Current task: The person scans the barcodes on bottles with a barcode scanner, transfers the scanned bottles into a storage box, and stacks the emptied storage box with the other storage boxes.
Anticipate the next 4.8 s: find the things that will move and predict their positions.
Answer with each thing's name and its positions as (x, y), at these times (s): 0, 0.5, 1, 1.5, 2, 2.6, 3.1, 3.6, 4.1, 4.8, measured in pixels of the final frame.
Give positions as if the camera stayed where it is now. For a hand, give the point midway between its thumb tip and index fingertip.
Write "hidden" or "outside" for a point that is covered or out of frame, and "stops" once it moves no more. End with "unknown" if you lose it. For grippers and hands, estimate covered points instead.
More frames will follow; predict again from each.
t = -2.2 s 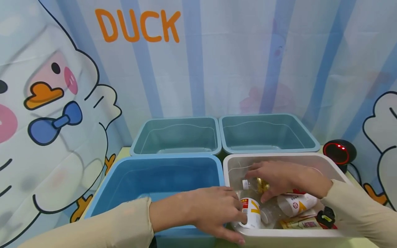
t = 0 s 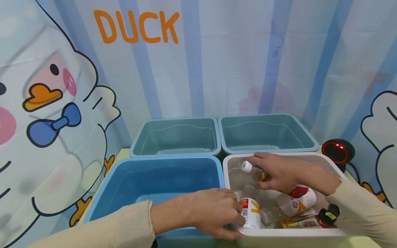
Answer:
gold and red labeled drink bottle: (274, 179) (283, 169) (289, 153) (308, 142) (327, 129) (336, 121) (347, 126) (347, 126) (346, 130) (343, 139)
right hand: (246, 170) (251, 155) (266, 136) (287, 125) (307, 111) (321, 101) (330, 101) (333, 105) (333, 109) (331, 118)

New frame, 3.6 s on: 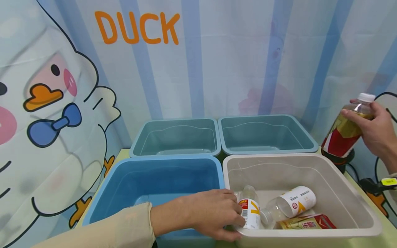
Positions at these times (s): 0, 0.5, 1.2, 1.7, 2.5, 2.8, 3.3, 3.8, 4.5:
gold and red labeled drink bottle: (347, 127) (346, 131) (343, 140) (343, 142) (344, 132) (343, 123) (326, 115) (298, 120) (267, 126)
right hand: (334, 106) (333, 111) (331, 119) (331, 121) (332, 108) (335, 102) (312, 96) (275, 109) (243, 127)

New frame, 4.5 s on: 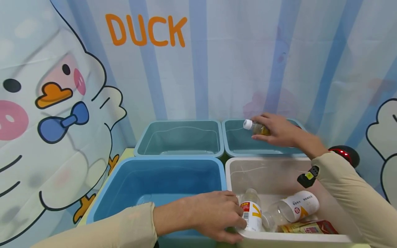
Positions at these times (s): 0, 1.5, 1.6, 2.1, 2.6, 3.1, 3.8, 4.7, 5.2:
right hand: (247, 130) (246, 145) (247, 145) (249, 148) (253, 169) (270, 195) (284, 207) (291, 218) (285, 219)

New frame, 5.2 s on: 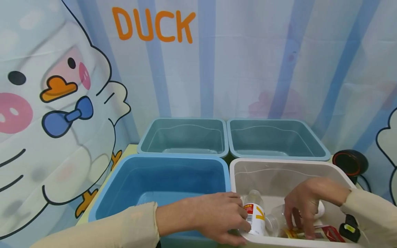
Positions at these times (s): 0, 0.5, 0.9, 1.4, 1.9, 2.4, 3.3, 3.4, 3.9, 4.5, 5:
clear bottle with white and yellow label: (293, 214) (293, 214) (293, 214) (293, 214) (293, 214) (294, 213) (296, 204) (297, 202) (298, 194) (293, 176) (296, 162)
right hand: (290, 224) (282, 223) (281, 223) (272, 212) (271, 212) (273, 211) (268, 197) (267, 194) (264, 183) (268, 159) (279, 141)

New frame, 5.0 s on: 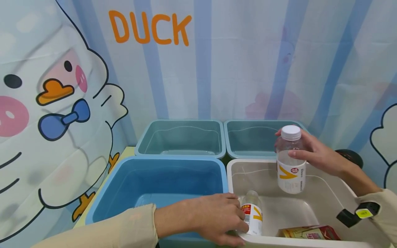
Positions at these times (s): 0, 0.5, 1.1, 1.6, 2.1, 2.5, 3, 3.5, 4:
clear bottle with white and yellow label: (291, 162) (303, 154) (317, 148) (321, 144) (329, 143) (337, 140) (347, 139) (356, 141) (355, 150)
right hand: (275, 141) (285, 135) (299, 129) (306, 123) (312, 122) (322, 120) (334, 119) (343, 118) (340, 129)

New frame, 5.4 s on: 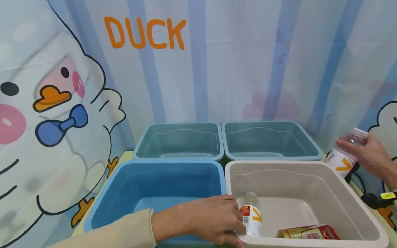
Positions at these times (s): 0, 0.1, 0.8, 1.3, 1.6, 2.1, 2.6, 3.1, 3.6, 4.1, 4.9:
clear bottle with white and yellow label: (346, 155) (345, 155) (346, 149) (347, 138) (340, 131) (309, 126) (266, 127) (234, 129) (213, 131) (194, 135) (184, 155)
right hand: (331, 138) (329, 139) (328, 127) (328, 116) (320, 112) (286, 114) (242, 125) (213, 131) (192, 134) (177, 138) (175, 139)

